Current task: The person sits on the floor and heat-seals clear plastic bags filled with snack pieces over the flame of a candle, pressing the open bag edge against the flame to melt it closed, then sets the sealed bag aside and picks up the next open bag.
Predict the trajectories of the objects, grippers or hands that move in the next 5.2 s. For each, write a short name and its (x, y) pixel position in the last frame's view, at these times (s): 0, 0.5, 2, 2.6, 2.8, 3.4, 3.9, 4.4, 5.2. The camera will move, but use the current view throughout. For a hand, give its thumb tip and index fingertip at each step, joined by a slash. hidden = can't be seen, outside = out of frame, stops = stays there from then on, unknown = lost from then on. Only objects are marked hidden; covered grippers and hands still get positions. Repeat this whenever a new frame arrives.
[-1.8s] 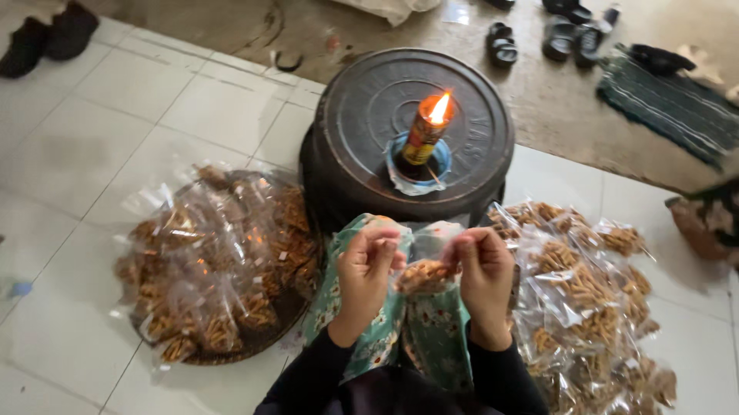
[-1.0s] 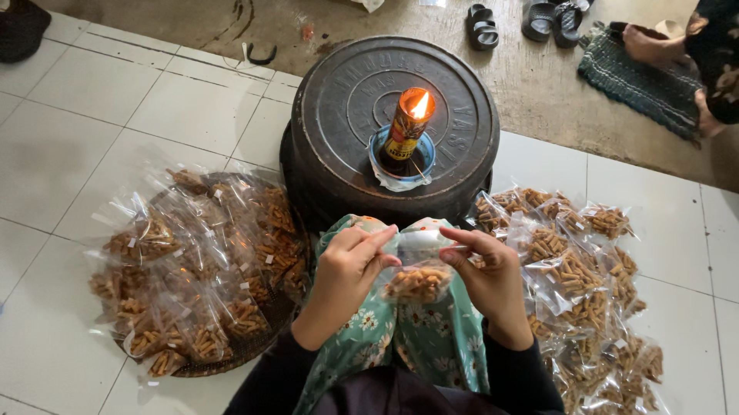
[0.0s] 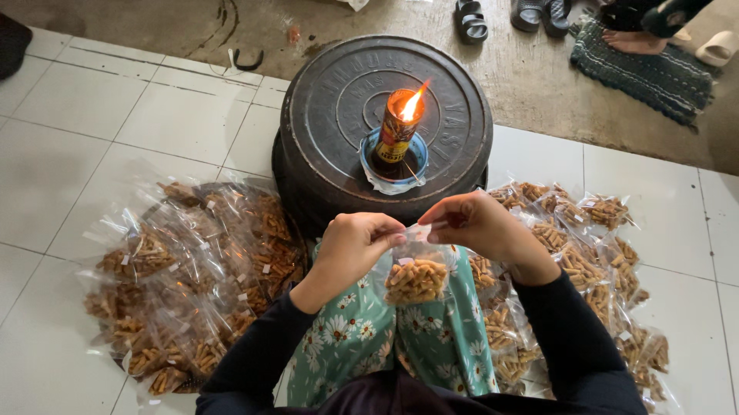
clear plastic bag of snack sticks: (416, 271) (415, 278) (413, 292) (413, 283) (416, 279) (408, 216) (401, 181) (400, 176) (399, 170)
left hand: (403, 237)/(401, 227) (408, 253)/(408, 243) (387, 282)/(382, 279) (383, 268)/(365, 267) (387, 266)/(377, 230) (392, 186)/(393, 184) (370, 158)/(371, 161) (361, 150)/(365, 150) (358, 144)/(346, 140)
right hand: (430, 240)/(421, 226) (419, 247)/(421, 244) (445, 267)/(444, 262) (440, 251)/(445, 249) (437, 249)/(439, 246) (425, 179)/(417, 183) (410, 145)/(404, 149) (412, 136)/(408, 143) (414, 130)/(410, 136)

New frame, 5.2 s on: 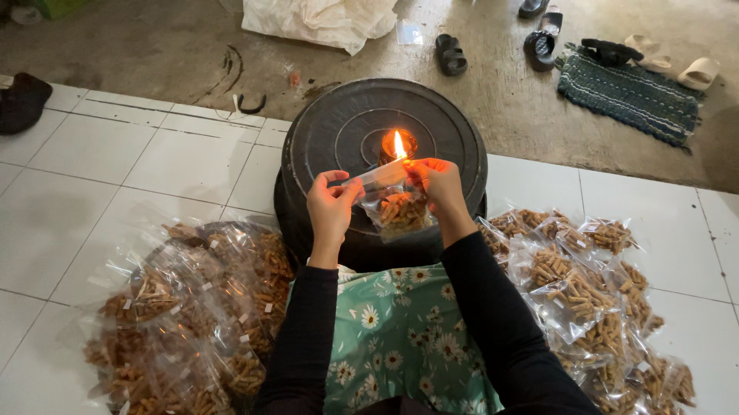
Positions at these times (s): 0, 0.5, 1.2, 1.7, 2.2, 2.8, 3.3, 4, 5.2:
clear plastic bag of snack sticks: (398, 202) (399, 199) (408, 193) (419, 191) (428, 187) (441, 186) (446, 185) (427, 184) (398, 195)
left hand: (357, 179)/(345, 175) (358, 178)/(349, 174) (368, 178)/(353, 166) (381, 173)/(360, 165) (392, 167)/(368, 164) (406, 164)/(379, 164) (412, 165)/(385, 164) (389, 168)/(364, 171) (356, 179)/(335, 181)
right hand: (411, 163)/(408, 169) (415, 160)/(411, 166) (423, 153)/(422, 157) (436, 151)/(436, 153) (448, 147)/(449, 149) (464, 146)/(464, 149) (469, 146)/(470, 149) (445, 144)/(446, 146) (412, 154)/(411, 159)

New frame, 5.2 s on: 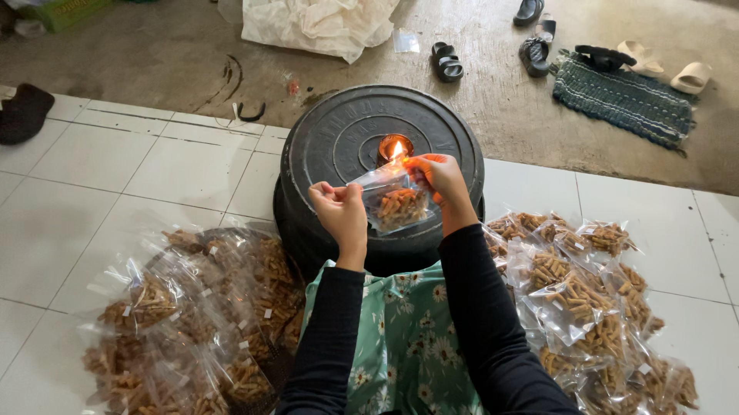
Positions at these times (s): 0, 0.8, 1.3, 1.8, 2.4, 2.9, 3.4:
clear plastic bag of snack sticks: (396, 199) (425, 187) (442, 187) (419, 189) (379, 203) (410, 327) (415, 337)
left hand: (354, 183)/(334, 186) (386, 168)/(364, 171) (404, 163)/(379, 167) (374, 172)/(353, 176) (338, 186)/(315, 181) (403, 290)/(405, 285) (408, 306)/(406, 290)
right hand: (409, 159)/(408, 163) (442, 147)/(443, 149) (464, 146)/(464, 150) (434, 148)/(435, 151) (412, 174)/(407, 176) (445, 284)/(434, 275) (423, 302)/(419, 278)

